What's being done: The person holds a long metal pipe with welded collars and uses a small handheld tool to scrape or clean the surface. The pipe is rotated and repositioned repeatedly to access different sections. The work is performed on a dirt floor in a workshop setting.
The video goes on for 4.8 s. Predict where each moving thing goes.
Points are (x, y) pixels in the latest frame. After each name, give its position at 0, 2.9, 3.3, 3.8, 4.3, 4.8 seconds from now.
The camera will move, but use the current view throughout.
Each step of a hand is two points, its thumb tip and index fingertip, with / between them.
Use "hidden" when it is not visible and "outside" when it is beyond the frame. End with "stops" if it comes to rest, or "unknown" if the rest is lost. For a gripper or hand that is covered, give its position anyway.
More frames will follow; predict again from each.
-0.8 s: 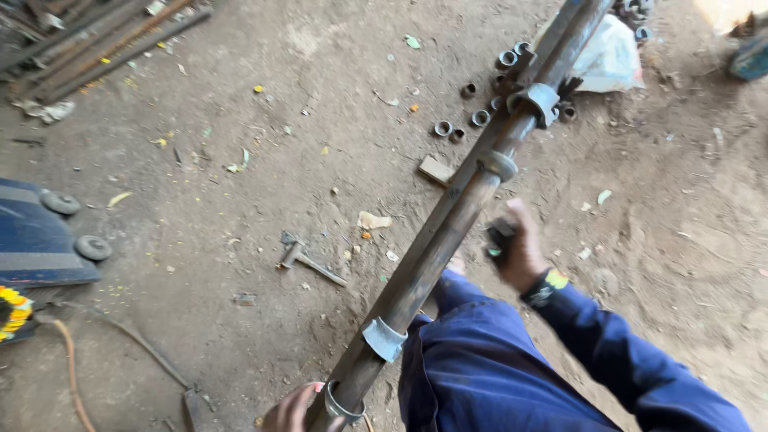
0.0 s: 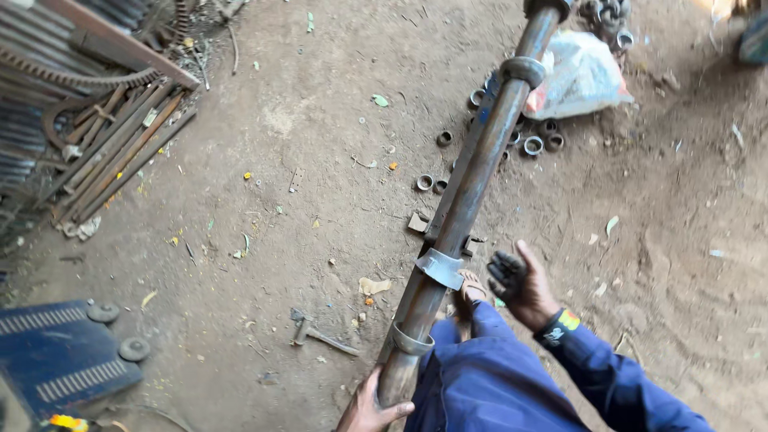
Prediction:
long metal pipe with collars: (474, 186) (442, 262) (388, 375) outside outside outside
left hand: (414, 404)/(387, 356) (403, 392)/(359, 354) outside outside outside outside

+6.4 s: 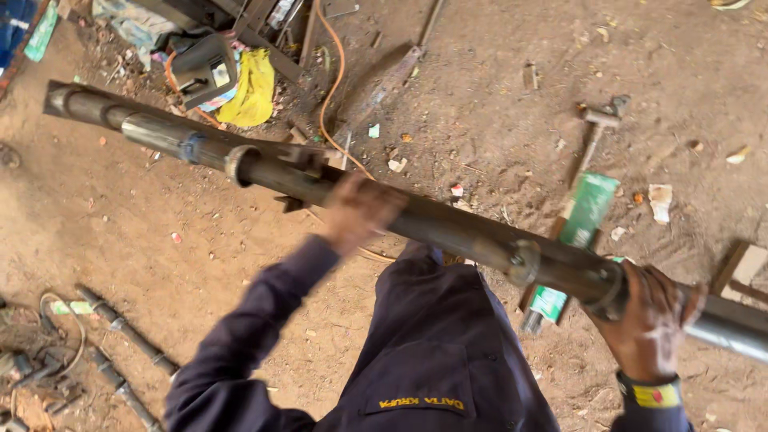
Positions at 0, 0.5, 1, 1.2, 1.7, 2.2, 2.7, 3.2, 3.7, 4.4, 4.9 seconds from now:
long metal pipe with collars: (462, 234) (487, 266) (511, 263) (530, 267) (517, 265) (481, 224) (496, 236) stops
small metal cup-shaped tool: hidden hidden hidden hidden hidden hidden hidden hidden hidden (590, 335) outside
left hand: (377, 218)/(399, 193) (435, 261)/(456, 237) (395, 248)/(415, 217) (394, 249)/(425, 213) (419, 254)/(446, 220) (513, 329)/(527, 310) (433, 321)/(445, 307) (389, 312)/(404, 302) (395, 304)/(411, 294) (428, 318)/(451, 308) (439, 332)/(466, 332)
right hand: (578, 306)/(623, 265) (572, 315)/(617, 275) (607, 331)/(646, 290) (670, 347)/(720, 310) (695, 380)/outside (691, 319)/(753, 300) (570, 322)/(613, 295) (441, 345)/(465, 320) (619, 338)/(623, 334) (607, 345)/(596, 330) outside

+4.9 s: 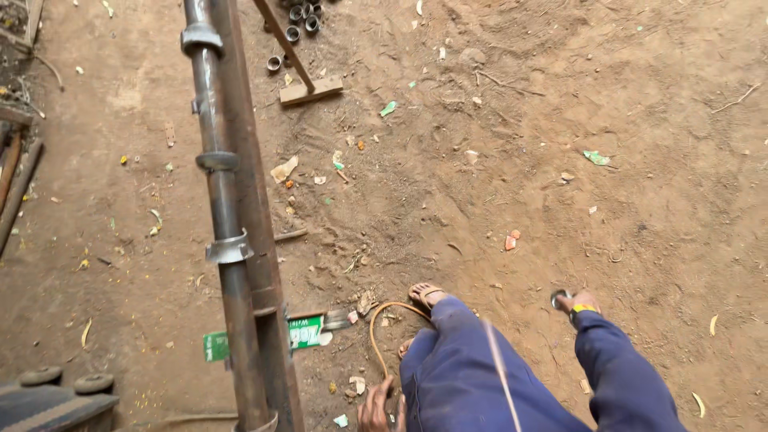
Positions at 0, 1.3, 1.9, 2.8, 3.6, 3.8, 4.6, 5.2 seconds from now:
long metal pipe with collars: (224, 216) (224, 216) (224, 216) (316, 375) (322, 345) (320, 342) (316, 346) (316, 352)
small metal cup-shaped tool: (560, 300) outside outside outside outside outside outside outside
left hand: (404, 388)/(389, 363) outside outside outside outside outside outside outside
right hand: (542, 292)/(561, 291) outside outside outside outside outside outside outside

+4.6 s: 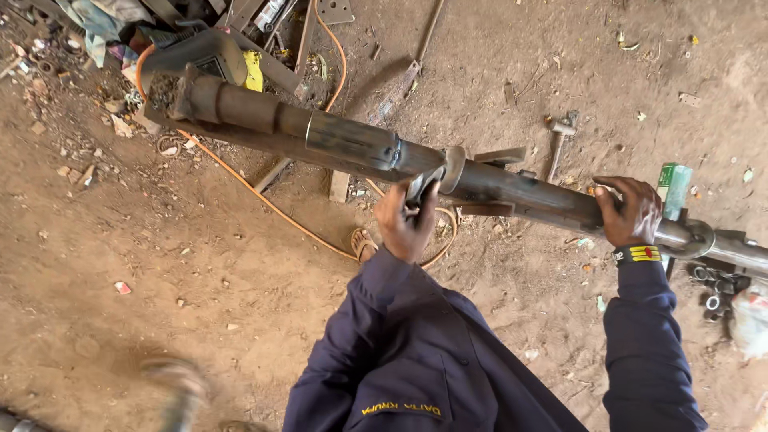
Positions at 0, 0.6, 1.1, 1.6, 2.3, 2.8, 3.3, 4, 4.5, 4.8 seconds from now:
long metal pipe with collars: (516, 192) (513, 190) (513, 189) (508, 192) (476, 197) (465, 209) (467, 202) (466, 195) stops
small metal cup-shaped tool: (421, 188) (390, 205) (401, 206) (413, 216) (429, 233) (398, 233) (425, 170) (404, 164) (397, 163) (416, 154)
left hand: (431, 186)/(416, 178) (401, 210)/(365, 190) (400, 214)/(379, 195) (409, 222)/(391, 204) (426, 237)/(410, 220) (408, 219)/(382, 205) (425, 174)/(416, 157) (406, 159)/(396, 143) (406, 150)/(397, 140) (416, 142)/(409, 134)
right hand: (589, 181)/(594, 177) (588, 177)/(593, 178) (590, 178)/(593, 179) (583, 190)/(599, 190) (557, 235)/(559, 219) (549, 231)/(567, 213) (551, 229)/(565, 207) (548, 227)/(562, 203) (547, 221)/(560, 199) (549, 220)/(563, 200)

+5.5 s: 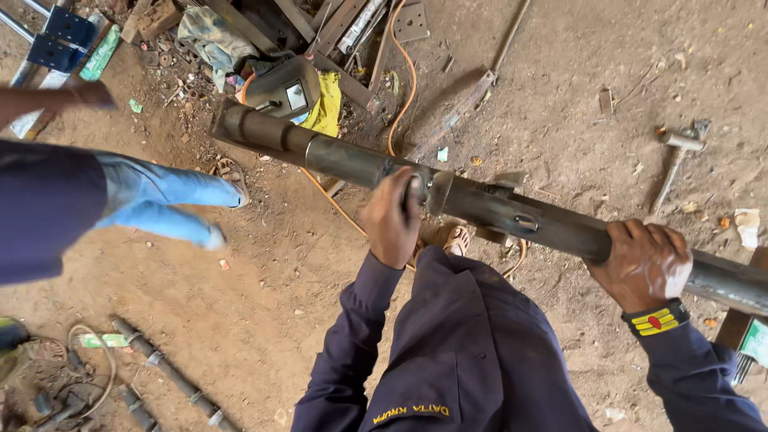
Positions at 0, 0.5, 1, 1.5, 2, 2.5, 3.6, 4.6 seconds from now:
long metal pipe with collars: (504, 214) (502, 212) (489, 201) (502, 176) (511, 206) (517, 192) (536, 186) (538, 193)
small metal cup-shaped tool: (414, 188) (399, 195) (392, 209) (380, 245) (384, 254) (376, 244) (394, 224) (399, 247)
left hand: (400, 180)/(397, 167) (380, 188)/(376, 179) (389, 203)/(385, 195) (377, 240)/(370, 231) (376, 248)/(374, 242) (371, 244)/(354, 232) (396, 213)/(385, 197) (394, 241)/(389, 231)
right hand: (590, 256)/(612, 236) (591, 255)/(613, 234) (623, 248)/(639, 234) (628, 260)/(627, 235) (612, 243)/(625, 228) (619, 233)/(645, 225) (603, 241)/(623, 199) (615, 234)/(631, 210)

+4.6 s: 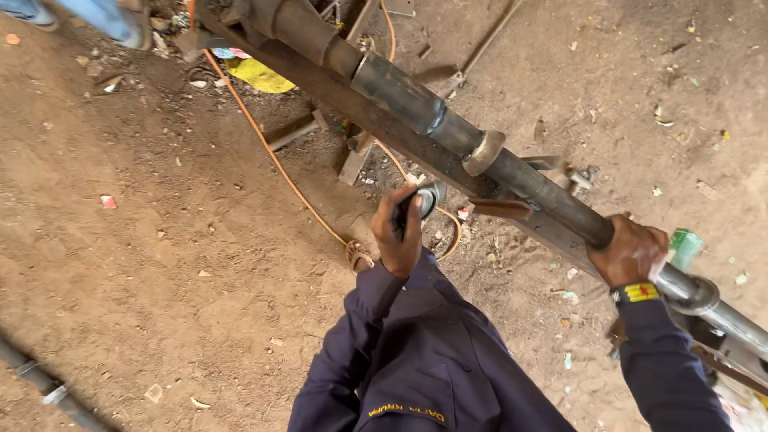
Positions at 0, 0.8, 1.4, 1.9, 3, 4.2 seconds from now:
long metal pipe with collars: (528, 184) (523, 190) (527, 184) (523, 179) (712, 306) (578, 254)
small metal cup-shaped tool: (419, 203) (447, 177) (443, 196) (426, 201) (504, 284) (701, 315)
left hand: (415, 196)/(411, 184) (454, 166)/(454, 149) (455, 172)/(454, 156) (429, 180)/(433, 165) (512, 280)/(500, 269) (693, 313)/(710, 303)
right hand: (586, 231)/(603, 213) (575, 259)/(578, 216) (569, 257)/(578, 206) (569, 254)/(579, 206) (662, 301)/(691, 247) (733, 342)/(750, 342)

